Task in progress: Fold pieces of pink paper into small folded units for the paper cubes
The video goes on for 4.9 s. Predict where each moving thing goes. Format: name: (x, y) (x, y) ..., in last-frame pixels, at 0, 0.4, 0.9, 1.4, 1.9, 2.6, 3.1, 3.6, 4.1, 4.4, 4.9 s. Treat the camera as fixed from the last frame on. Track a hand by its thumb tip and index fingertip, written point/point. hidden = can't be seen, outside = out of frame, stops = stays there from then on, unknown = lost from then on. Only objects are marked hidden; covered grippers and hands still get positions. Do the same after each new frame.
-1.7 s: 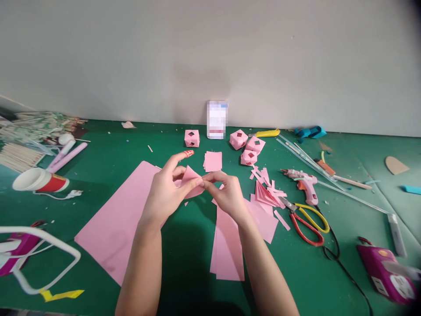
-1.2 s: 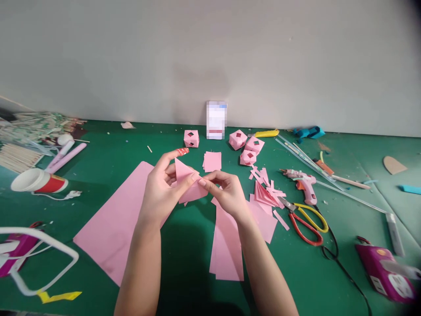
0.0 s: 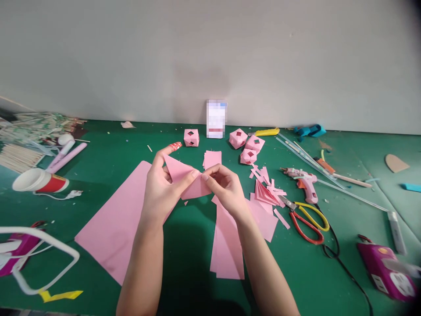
small pink paper square: (188, 180) (188, 180) (191, 182) (192, 183) (196, 187) (196, 187) (196, 187) (193, 188) (196, 189) (198, 193) (201, 189)
left hand: (199, 170)/(178, 146) (196, 169)/(176, 145) (198, 169)/(178, 146) (199, 169)/(180, 149) (197, 168)/(178, 150) (192, 162)/(175, 141) (185, 159)/(173, 140) (180, 159)/(164, 138) (185, 159)/(174, 143) (196, 167)/(178, 145) (204, 171)/(190, 150)

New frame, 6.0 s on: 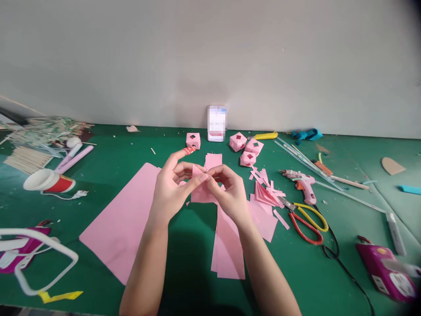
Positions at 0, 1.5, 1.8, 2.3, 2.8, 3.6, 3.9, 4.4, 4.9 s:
small pink paper square: (203, 187) (186, 186) (189, 183) (200, 173) (201, 179) stops
left hand: (207, 173)/(193, 152) (167, 158)/(152, 142) (166, 154)/(152, 139) (206, 180)/(192, 140) (213, 187)/(206, 155) (200, 175)/(185, 148) (198, 172)/(182, 150) stops
right hand: (205, 175)/(205, 179) (205, 183)/(204, 185) (204, 177)/(205, 182) (215, 170)/(214, 175) (216, 172)/(213, 167) (211, 175)/(209, 176) stops

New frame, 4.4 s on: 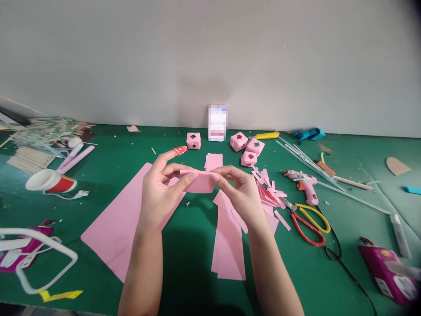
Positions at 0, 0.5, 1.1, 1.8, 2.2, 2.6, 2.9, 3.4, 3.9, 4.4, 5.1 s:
small pink paper square: (200, 182) (200, 181) (201, 180) (212, 179) (213, 177) (214, 176) (214, 177) (206, 174) (200, 180) stops
left hand: (198, 172)/(182, 152) (198, 172)/(184, 151) (202, 175)/(190, 151) (204, 177)/(193, 151) (201, 176)/(187, 149) (202, 175)/(181, 146) (203, 177)/(184, 147) (194, 171)/(174, 144) (197, 173)/(181, 150) (194, 175)/(178, 151) (196, 177)/(177, 147)
right hand: (213, 174)/(211, 177) (212, 175)/(211, 176) (210, 177)/(210, 177) (217, 171)/(217, 173) (222, 167)/(222, 172) (224, 166)/(223, 173) (223, 168)/(223, 174) (213, 175)/(213, 172) (210, 177)/(209, 180) stops

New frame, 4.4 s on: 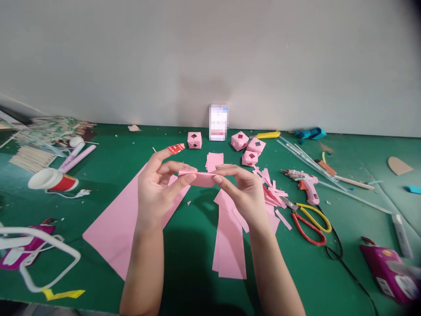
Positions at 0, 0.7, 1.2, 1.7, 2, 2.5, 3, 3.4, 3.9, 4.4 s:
small pink paper square: (201, 179) (202, 180) (203, 182) (204, 182) (205, 182) (207, 182) (209, 183) stops
left hand: (196, 174)/(180, 149) (198, 176)/(179, 146) (199, 177)/(179, 145) (201, 177)/(183, 147) (202, 177)/(185, 148) (204, 176)/(188, 148) (207, 178)/(192, 151) (208, 180)/(195, 156) (202, 179)/(191, 158) (205, 181)/(196, 161)

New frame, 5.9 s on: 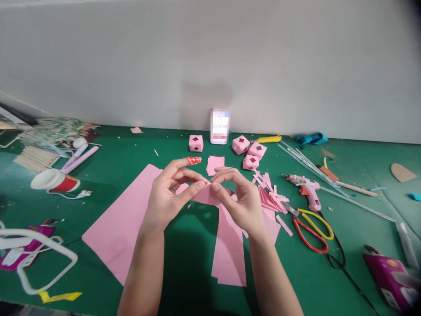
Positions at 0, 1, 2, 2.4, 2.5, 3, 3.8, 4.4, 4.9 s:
small pink paper square: (208, 194) (208, 198) (207, 192) (207, 192) (206, 194) (204, 185) (207, 188) stops
left hand: (205, 184)/(197, 164) (203, 184)/(194, 162) (205, 180)/(192, 161) (207, 182)/(195, 159) (207, 183)/(194, 161) (193, 173)/(179, 157) (210, 186)/(205, 164) (208, 182)/(202, 167) (206, 181)/(200, 165)
right hand: (213, 184)/(214, 188) (208, 186)/(208, 189) (210, 183)/(209, 185) (210, 184)/(208, 187) (210, 185)/(209, 187) (227, 180)/(225, 179) (215, 187)/(213, 190) (234, 178)/(231, 179) (220, 183)/(218, 186)

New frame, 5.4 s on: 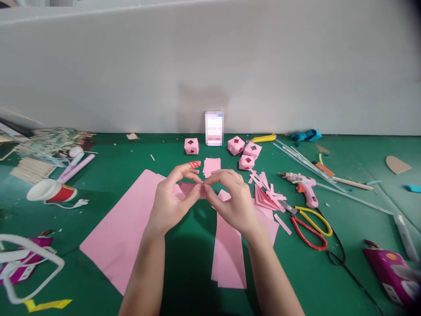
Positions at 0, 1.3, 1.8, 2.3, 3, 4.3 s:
small pink paper square: (197, 190) (241, 193) (247, 192) (236, 195) (236, 245) (231, 227)
left hand: (200, 185)/(197, 168) (227, 188)/(218, 172) (232, 186)/(223, 172) (229, 190)/(233, 182) (208, 224)/(208, 209) (228, 224)/(229, 210)

